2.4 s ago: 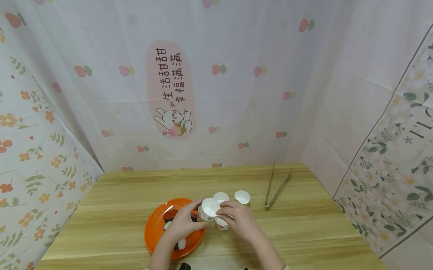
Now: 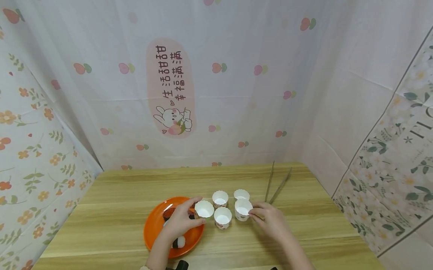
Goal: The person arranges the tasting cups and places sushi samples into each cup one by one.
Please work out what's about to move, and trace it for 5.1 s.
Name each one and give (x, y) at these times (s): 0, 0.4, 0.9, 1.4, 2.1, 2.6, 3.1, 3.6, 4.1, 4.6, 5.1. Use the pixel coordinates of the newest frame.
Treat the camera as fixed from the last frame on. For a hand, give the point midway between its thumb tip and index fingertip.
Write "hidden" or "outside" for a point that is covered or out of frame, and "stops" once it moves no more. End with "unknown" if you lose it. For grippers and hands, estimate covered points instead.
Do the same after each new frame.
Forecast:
left hand: (207, 209) (207, 209) (207, 209) (207, 209) (208, 210) (208, 209) (209, 210) (210, 210) (210, 211) (211, 212) (214, 214)
right hand: (252, 216) (253, 219) (252, 221) (252, 220) (251, 215) (241, 213) (227, 213) (218, 217) (218, 220) (219, 221) (221, 223)

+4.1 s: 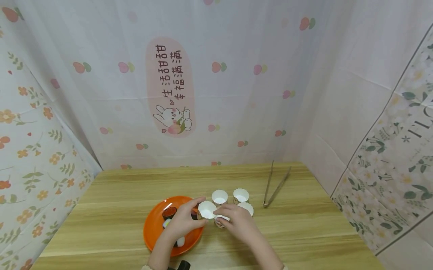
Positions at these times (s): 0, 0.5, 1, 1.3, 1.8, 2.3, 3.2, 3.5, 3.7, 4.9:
green paper cup: (207, 210) (209, 211) (210, 214) (212, 215) (217, 217) (221, 221) (224, 233) stops
left hand: (210, 210) (211, 211) (214, 213) (213, 214) (202, 209) (181, 204) (148, 205) (145, 209) (144, 212) (152, 220)
right hand: (217, 218) (218, 220) (220, 222) (221, 223) (225, 226) (229, 231) (234, 240) stops

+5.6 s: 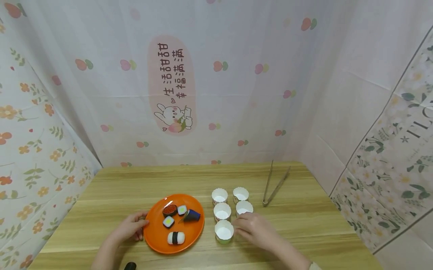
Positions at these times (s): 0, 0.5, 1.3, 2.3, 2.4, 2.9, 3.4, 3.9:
right hand: (236, 229) (248, 204) (270, 188) (278, 187) (277, 187) (276, 187) (277, 187) (279, 187)

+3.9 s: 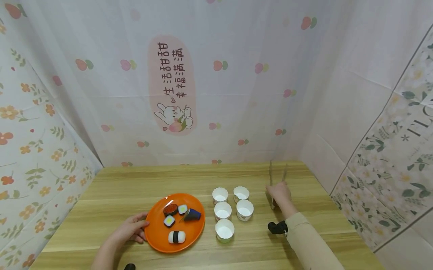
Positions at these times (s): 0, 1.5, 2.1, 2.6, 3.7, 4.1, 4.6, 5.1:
metal tongs: (277, 181) (271, 173) (257, 171) (244, 175) (217, 201) (212, 207) (209, 210) (208, 211)
right hand: (280, 186) (276, 184) (265, 182) (254, 188) (232, 210) (226, 214) (222, 217) (218, 216)

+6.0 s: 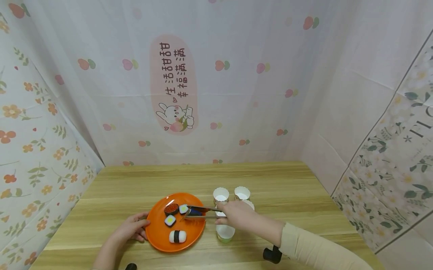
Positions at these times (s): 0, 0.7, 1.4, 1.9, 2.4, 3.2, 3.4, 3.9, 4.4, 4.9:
metal tongs: (208, 212) (211, 206) (217, 201) (224, 195) (231, 193) (233, 194) (234, 193) (234, 193) (234, 192) (230, 191)
cone-shaped sushi hand roll: (194, 211) (197, 205) (202, 198) (210, 192) (216, 188) (221, 189) (221, 189) (221, 194) stops
right hand: (217, 217) (224, 215) (229, 210) (237, 206) (244, 206) (246, 205) (247, 206) (246, 204) (245, 202) (242, 202)

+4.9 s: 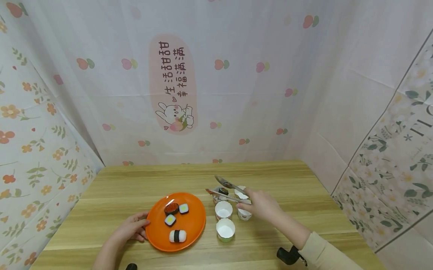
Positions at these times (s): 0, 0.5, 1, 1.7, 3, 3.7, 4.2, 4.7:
metal tongs: (230, 191) (224, 194) (214, 200) (207, 203) (199, 207) stops
right hand: (242, 201) (236, 204) (228, 209) (218, 211) (210, 215) stops

